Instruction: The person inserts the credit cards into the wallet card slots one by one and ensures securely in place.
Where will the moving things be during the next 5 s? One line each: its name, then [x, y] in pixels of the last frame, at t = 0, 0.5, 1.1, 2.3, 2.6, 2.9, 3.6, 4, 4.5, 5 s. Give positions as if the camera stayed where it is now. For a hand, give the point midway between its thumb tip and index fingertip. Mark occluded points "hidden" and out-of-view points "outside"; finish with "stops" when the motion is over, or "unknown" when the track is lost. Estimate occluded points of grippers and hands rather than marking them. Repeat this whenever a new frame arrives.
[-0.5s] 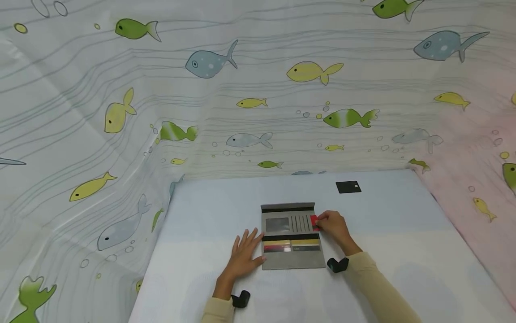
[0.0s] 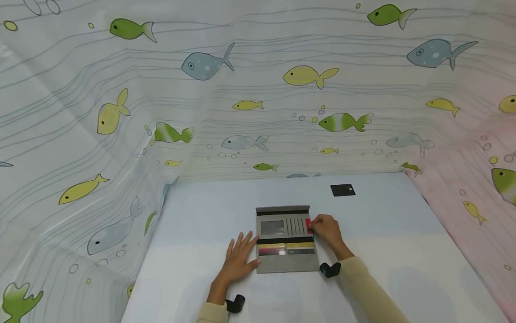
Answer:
black credit card: [343, 190] [343, 190] [343, 190] [342, 195] [342, 195] [343, 194] [344, 195] [347, 191] [330, 214] [316, 228]
right hand: [308, 227] [308, 230] [310, 232] [343, 200] [342, 198] [344, 199] [354, 197] [354, 193] [338, 214] [321, 226]

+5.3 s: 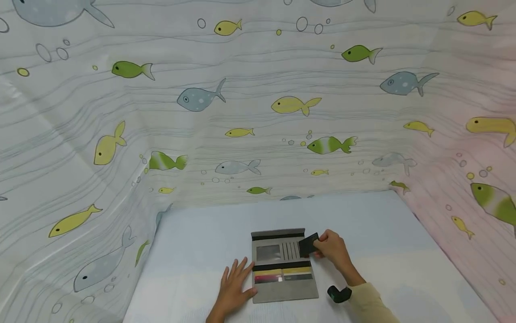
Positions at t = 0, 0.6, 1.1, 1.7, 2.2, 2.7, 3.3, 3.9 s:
black credit card: [309, 244] [309, 246] [305, 249] [302, 248] stops
right hand: [314, 243] [315, 247] [307, 251] [301, 254] [302, 255] [300, 255] [297, 256] [295, 259]

